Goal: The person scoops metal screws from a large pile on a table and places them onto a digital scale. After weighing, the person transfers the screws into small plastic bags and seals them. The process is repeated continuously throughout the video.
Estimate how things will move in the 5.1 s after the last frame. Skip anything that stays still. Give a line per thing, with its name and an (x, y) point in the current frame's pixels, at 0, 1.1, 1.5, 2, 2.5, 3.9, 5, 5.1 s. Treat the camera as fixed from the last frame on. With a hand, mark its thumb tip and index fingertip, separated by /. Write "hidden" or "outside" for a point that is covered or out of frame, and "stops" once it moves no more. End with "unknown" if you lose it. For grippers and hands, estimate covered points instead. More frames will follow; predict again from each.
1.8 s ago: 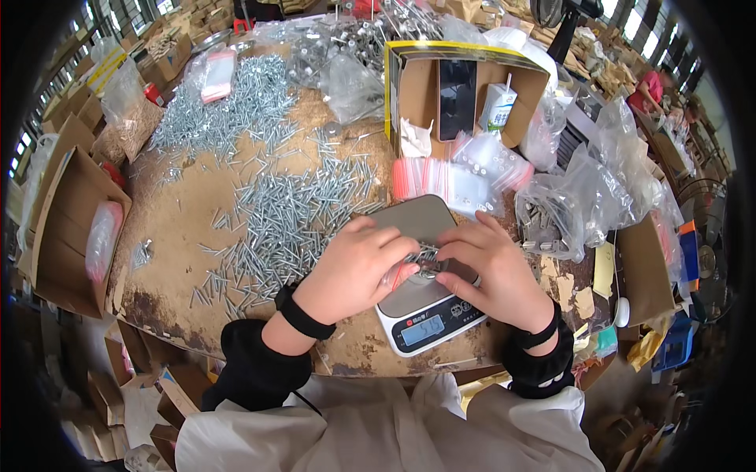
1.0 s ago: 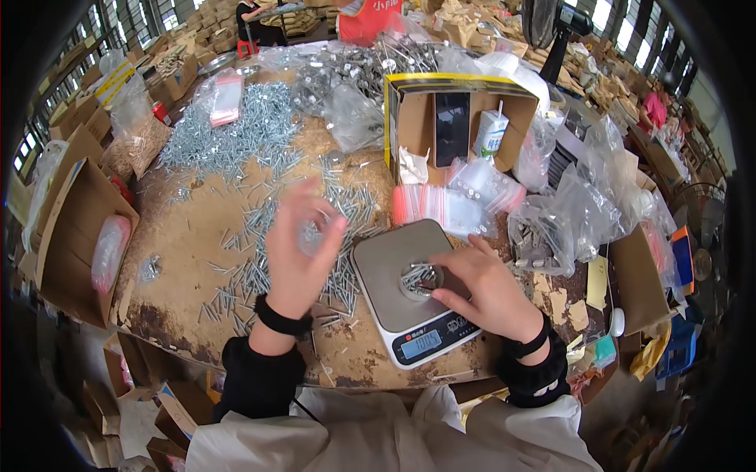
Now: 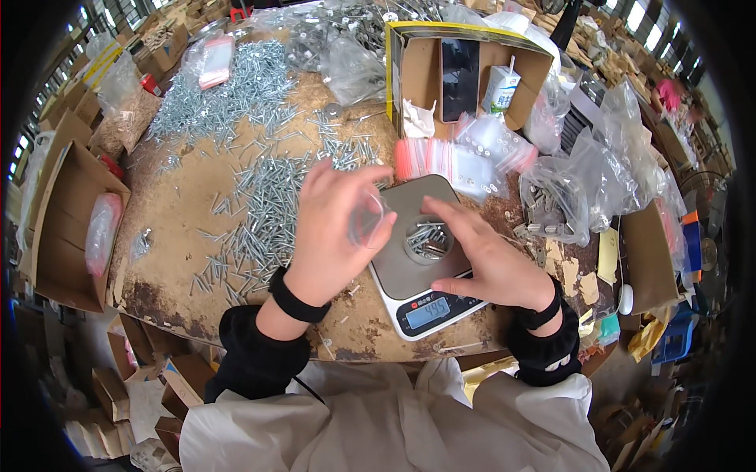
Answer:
small translucent plastic cup: (426, 243) (465, 239) (463, 246) (482, 238) (481, 246) (436, 224) stops
small clear zip bag: (367, 219) (432, 251) (442, 255) (436, 252) (439, 254) (440, 264) (447, 288) (456, 286)
handful of silver screws: (426, 241) (447, 238) (439, 256) (438, 252) (439, 256) (447, 279) (429, 296) (427, 296)
left hand: (384, 214)/(387, 176) (463, 275)/(464, 224) (467, 284)/(473, 221) (459, 285)/(464, 234) (459, 284)/(461, 240) (452, 270)/(447, 245) (448, 291)/(445, 285) (452, 290)/(449, 287)
right hand: (438, 281)/(431, 198) (456, 262)/(471, 211) (445, 266)/(462, 214) (488, 230)/(471, 205) (508, 224)/(460, 214) (456, 282)/(474, 268) (461, 294)/(468, 282) (459, 289)/(468, 278)

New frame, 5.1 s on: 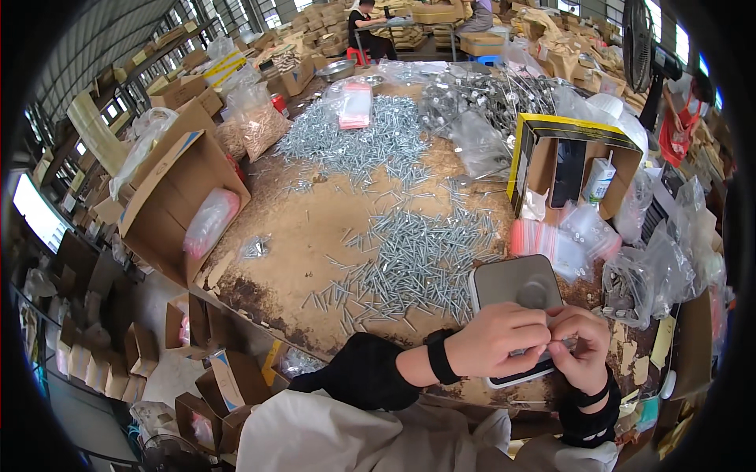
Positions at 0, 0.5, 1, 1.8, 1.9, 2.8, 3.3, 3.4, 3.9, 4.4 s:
small clear zip bag: (537, 348) (525, 349) (518, 347) (261, 216) (254, 215) (254, 246) stops
handful of silver screws: (518, 350) (512, 349) (506, 348) hidden hidden (252, 251) stops
long metal rod: hidden hidden hidden hidden hidden hidden hidden (486, 178) (489, 173) (493, 89)
left hand: (538, 348)/(537, 344) (532, 346)/(533, 342) (525, 335)/(523, 332) (246, 224)/(252, 234) (234, 221)/(240, 230) (510, 162)/(499, 170) (488, 197)/(483, 186) (486, 189)/(480, 174) (480, 182)/(479, 179) (464, 81)/(465, 78)
right hand: (543, 348)/(551, 340) (540, 350)/(551, 343) (534, 352)/(547, 344) (545, 348)/(562, 352) (545, 349)/(561, 354) (548, 340)/(564, 355) (539, 345)/(556, 355) (542, 343)/(558, 354) (560, 323)/(570, 335) (566, 316)/(575, 329)

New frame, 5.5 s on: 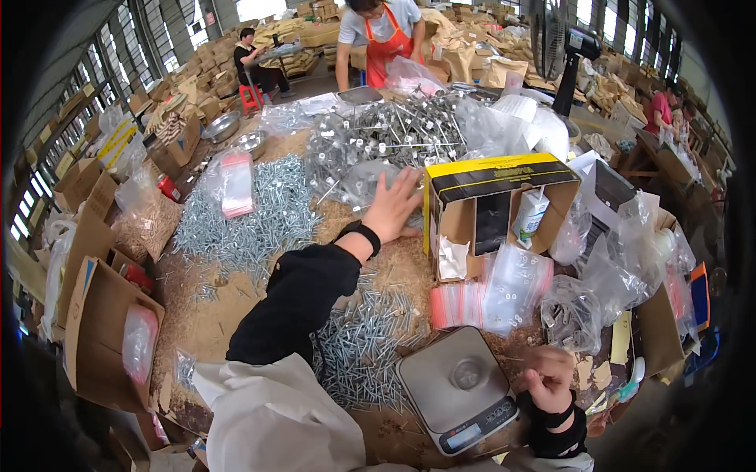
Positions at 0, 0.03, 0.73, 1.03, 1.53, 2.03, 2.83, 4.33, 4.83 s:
crumpled clear plastic bag: (370, 185) (368, 184) (375, 169) (372, 163) (385, 181) stops
pile of loose silver screws: (364, 350) (364, 350) (364, 350) (364, 350) (364, 350) (364, 350) (364, 350) (348, 323) (342, 328)
left hand: (417, 235)/(417, 190) (418, 235)/(421, 190) (414, 196)/(435, 157) (414, 184)/(432, 145) (364, 220)/(369, 191) (353, 459)/(323, 392) (425, 420)/(392, 381) (371, 340)/(355, 292) (395, 341)/(410, 328)
right hand: (520, 373)/(527, 375) (520, 375)/(527, 377) (516, 394)/(523, 393) (506, 384)/(517, 387) (507, 375)/(516, 378) (492, 391)/(494, 370) (496, 389)/(490, 369) (489, 402)/(484, 377) (491, 397)/(485, 375)

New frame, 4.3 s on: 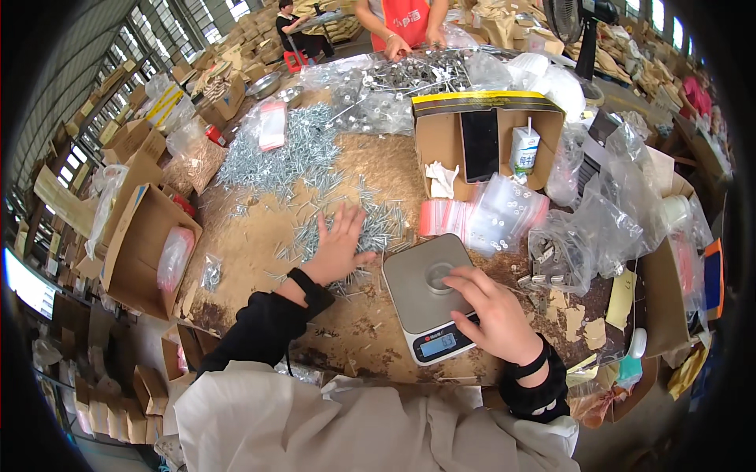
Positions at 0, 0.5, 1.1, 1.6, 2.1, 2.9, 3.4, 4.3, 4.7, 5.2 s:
small translucent plastic cup: (441, 278) (442, 278) (468, 284) (474, 309) (472, 322) (471, 323) (469, 314) (475, 312) stops
pile of loose silver screws: (352, 236) (343, 235) (339, 237) (338, 229) (338, 229) (345, 248) (349, 251) (331, 257) (322, 238) (317, 257)
left hand: (371, 256)/(361, 210) (389, 254)/(403, 244) (372, 269)/(382, 259) (418, 248)/(439, 235) (417, 251)/(435, 230) (361, 227)/(369, 205) (395, 236)/(403, 218) (370, 259)/(375, 248) (367, 275)/(374, 260) (328, 236)/(334, 221)
right hand: (457, 314)/(451, 282) (461, 311)/(454, 282) (460, 339)/(460, 286) (459, 358)/(467, 313) (455, 368)/(469, 331) (458, 368)/(472, 336) (465, 361)/(474, 329) stops

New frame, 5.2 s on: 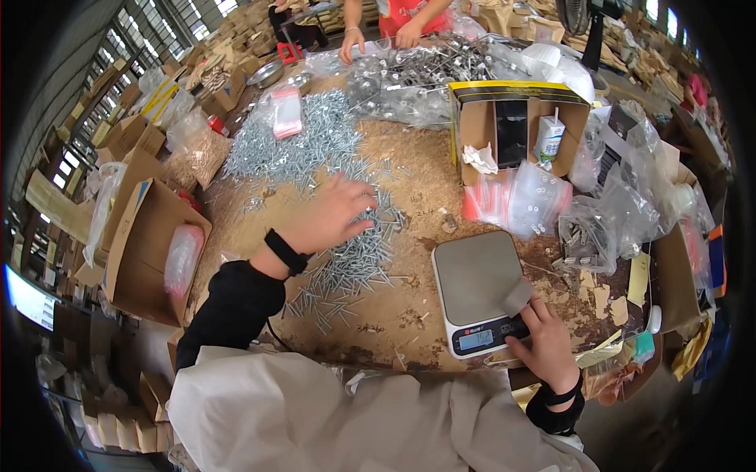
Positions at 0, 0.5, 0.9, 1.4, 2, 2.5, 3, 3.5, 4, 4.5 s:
small translucent plastic cup: (516, 297) (522, 298) (523, 298) (518, 300) (517, 304) (518, 305) (518, 305) (528, 313) (536, 335) (481, 283)
pile of loose silver screws: (351, 248) (352, 239) (358, 238) (360, 231) (361, 222) (364, 218) (359, 218) (355, 233) (357, 224) (365, 220)
left hand: (365, 225)/(372, 210) (302, 333)/(260, 293) (367, 317)/(318, 269) (359, 303)/(335, 257) (359, 298)/(363, 246) (364, 295)/(384, 250) (374, 299)/(401, 261) (301, 290)/(301, 240) (335, 313)/(346, 253) (347, 271)/(362, 226)
right hand: (513, 342)/(520, 309) (519, 342)/(522, 299) (519, 342)/(524, 309) (512, 342)/(521, 309) (510, 346)/(519, 315) (509, 346)/(519, 312) (509, 344)/(518, 312) (514, 331)/(529, 305) (511, 360)/(555, 337) (456, 299)/(496, 276)

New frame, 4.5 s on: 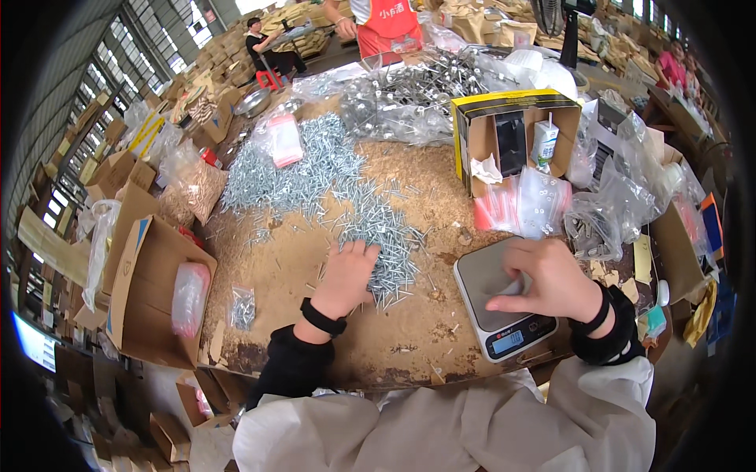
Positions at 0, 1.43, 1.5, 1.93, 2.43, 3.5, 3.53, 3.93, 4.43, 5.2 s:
small translucent plastic cup: (512, 287) (391, 255) (394, 254) (484, 272) (508, 280) stops
handful of silver screws: (360, 250) (372, 264) (376, 263) (478, 273) (509, 278) stops
left hand: (367, 295)/(378, 249) (387, 267)/(384, 252) (388, 270)/(385, 252) (334, 252)/(337, 242) (331, 302)/(329, 291) (492, 292)/(494, 282) (500, 292)/(502, 281) (456, 269)/(452, 248) (445, 277)/(449, 271) (457, 288)/(459, 282)
right hand: (491, 306)/(523, 279) (383, 284)/(380, 259) (386, 284)/(380, 258) (488, 301)/(476, 261) (577, 237)/(574, 222) (543, 250)/(536, 227) (543, 250)/(536, 227) (578, 236)/(577, 222) (582, 273)/(584, 260) (581, 266)/(581, 262)

